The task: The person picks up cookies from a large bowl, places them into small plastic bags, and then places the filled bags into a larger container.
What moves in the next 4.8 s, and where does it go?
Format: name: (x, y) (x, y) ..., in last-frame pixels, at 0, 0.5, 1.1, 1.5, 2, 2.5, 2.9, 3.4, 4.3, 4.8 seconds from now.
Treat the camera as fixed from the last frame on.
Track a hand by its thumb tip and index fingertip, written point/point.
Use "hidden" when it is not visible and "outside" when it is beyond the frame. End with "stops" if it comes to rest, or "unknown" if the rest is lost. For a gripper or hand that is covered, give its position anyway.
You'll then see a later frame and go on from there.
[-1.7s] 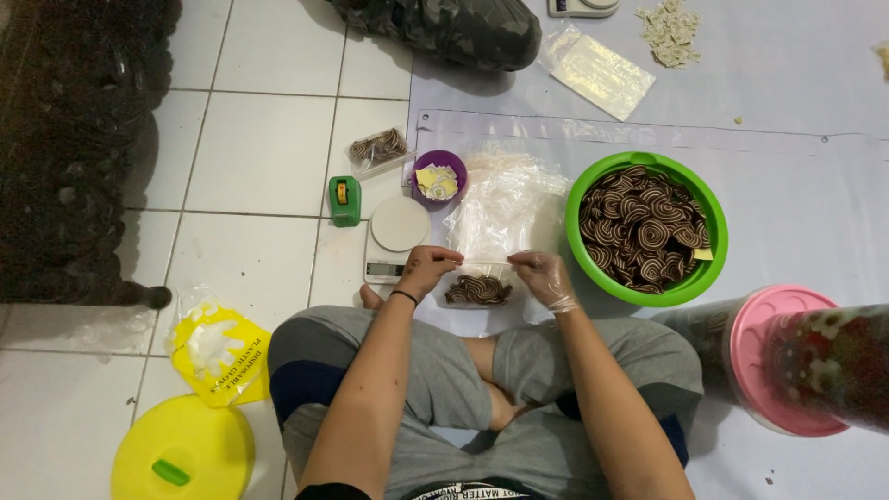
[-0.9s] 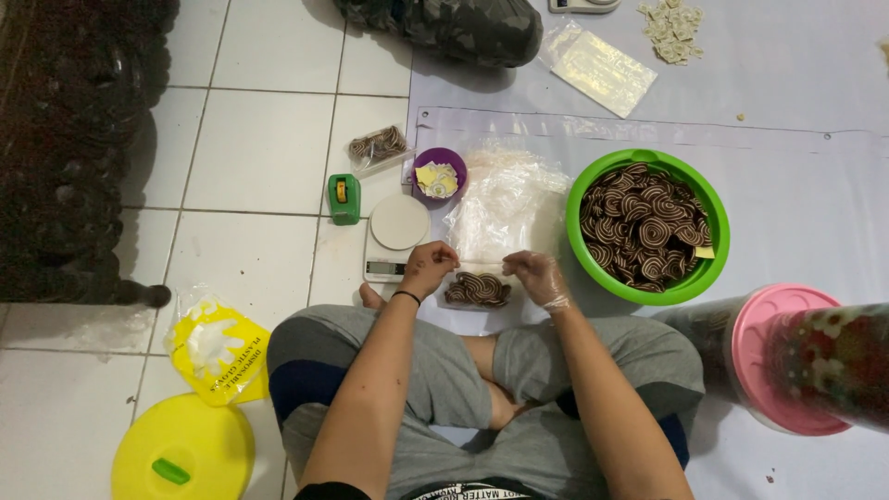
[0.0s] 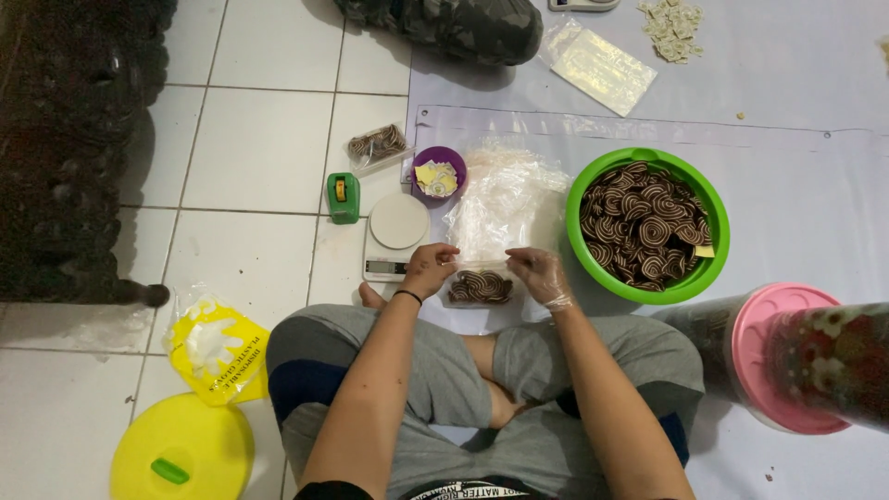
clear bag of spiral cookies: (481, 285) (476, 278) (481, 287) (483, 291) (477, 288) (482, 298) (480, 288) (468, 256) stops
green tape dispenser: (342, 197) (342, 197) (342, 197) (342, 197) (342, 197) (342, 197) (342, 197) (342, 197) (348, 183) (353, 181)
left hand: (456, 265)/(459, 253) (458, 253)/(460, 251) (459, 257)/(458, 250) (474, 268)/(474, 262) (470, 267)/(471, 265) (470, 272)/(473, 266) (459, 258)/(463, 256) (431, 235)/(430, 226) (348, 194)/(348, 199) (351, 208)/(349, 210)
right hand: (507, 263)/(505, 252) (508, 263)/(509, 259) (505, 265)/(506, 259) (503, 269)/(502, 264) (499, 275)/(500, 252) (506, 274)/(497, 261) (505, 266)/(498, 253) (490, 244)/(487, 234) stops

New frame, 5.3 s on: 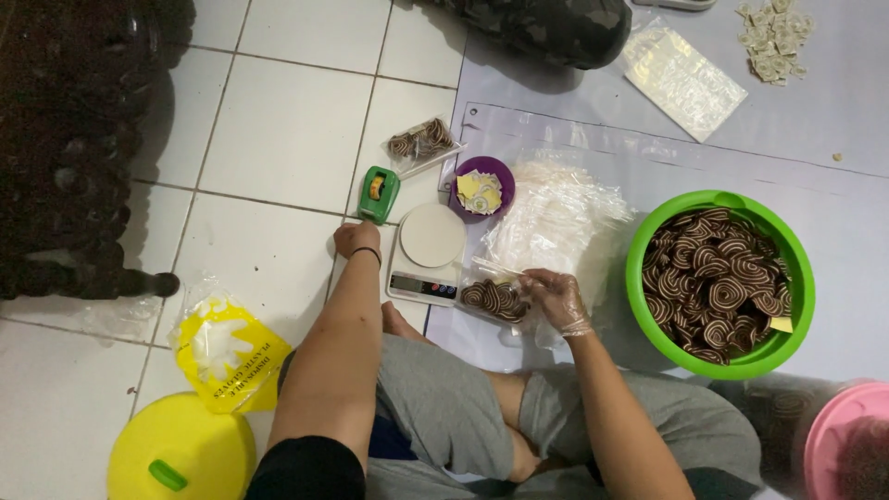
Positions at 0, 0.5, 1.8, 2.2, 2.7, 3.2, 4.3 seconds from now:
clear bag of spiral cookies: (496, 299) (494, 291) (515, 300) (515, 301) (516, 299) (515, 305) (513, 311)
left hand: (367, 231)/(373, 232) (443, 213)/(445, 210) (524, 281)/(520, 284) (518, 279)/(514, 290) (512, 287)/(498, 279) (513, 286)/(510, 290) (508, 296)/(507, 297)
right hand: (522, 284)/(516, 276) (524, 281)/(519, 272) (522, 285)/(521, 276) (521, 287)/(518, 279) (528, 286)/(522, 278) (521, 299)/(518, 289) (527, 299)/(528, 297)

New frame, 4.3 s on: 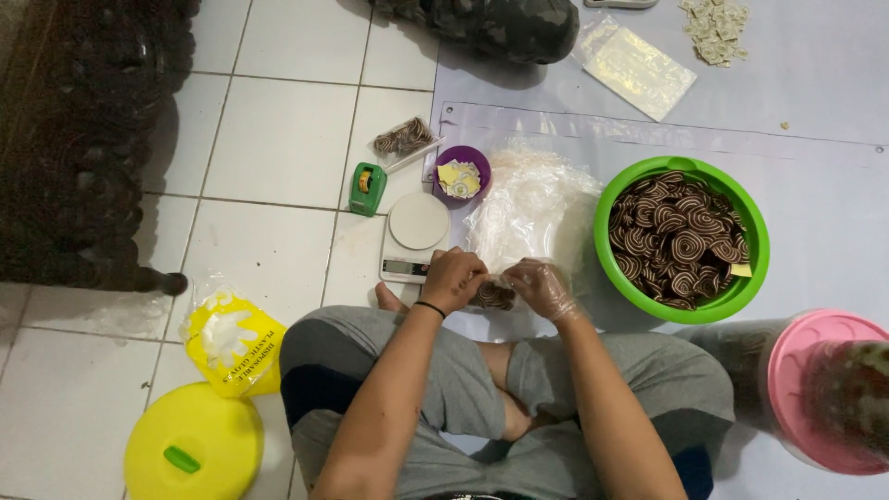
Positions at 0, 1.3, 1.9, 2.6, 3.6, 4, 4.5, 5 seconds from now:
clear bag of spiral cookies: (495, 293) (415, 135) (402, 141) stops
green tape dispenser: (367, 189) (367, 189) (367, 189) (367, 189) (368, 186) (355, 203) (355, 217) (355, 217)
left hand: (486, 276)/(486, 277) (385, 210)/(383, 208) (429, 222)/(425, 219) (499, 248)/(491, 254) (374, 223)/(372, 216) (369, 230)/(366, 232) (466, 225)/(455, 245) (484, 249)/(485, 250)
right hand: (505, 278)/(506, 276) (412, 157)/(420, 165) (492, 264)/(510, 222) (532, 245)/(534, 245) (513, 269)/(519, 272) (514, 268)/(516, 271) (520, 258)/(518, 255) (512, 260)/(535, 236)

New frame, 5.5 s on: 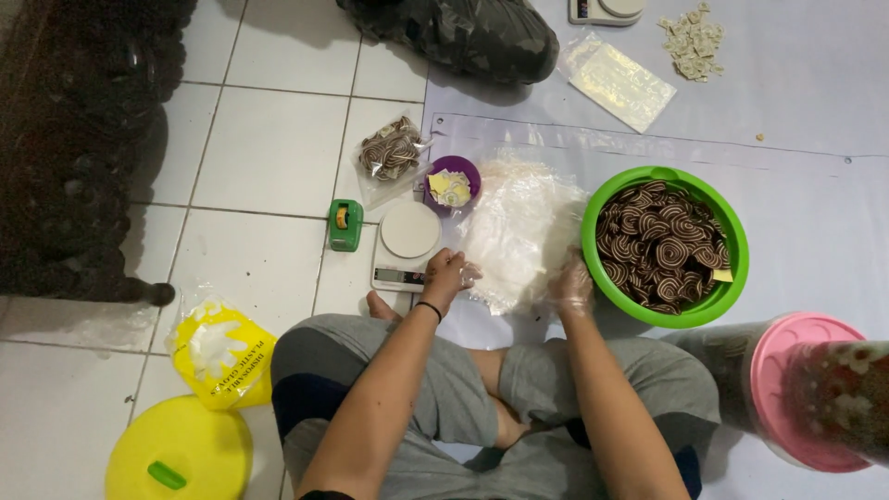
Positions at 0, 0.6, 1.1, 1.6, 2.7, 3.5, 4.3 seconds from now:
empty clear plastic bag: (511, 257) (495, 249) (496, 290) (501, 295) (485, 270) (490, 284) (493, 285)
left hand: (459, 256)/(459, 262) (453, 254)/(448, 256) (461, 249)/(473, 248) (469, 252)/(473, 256) (480, 271)/(474, 279) (477, 284)/(456, 260) (468, 270)/(467, 274)
right hand: (558, 275)/(569, 247) (545, 253)/(530, 261) (514, 288)/(509, 286) (516, 280)/(514, 279) (470, 286)/(472, 279) (501, 273)/(511, 277) (521, 280)/(519, 271)

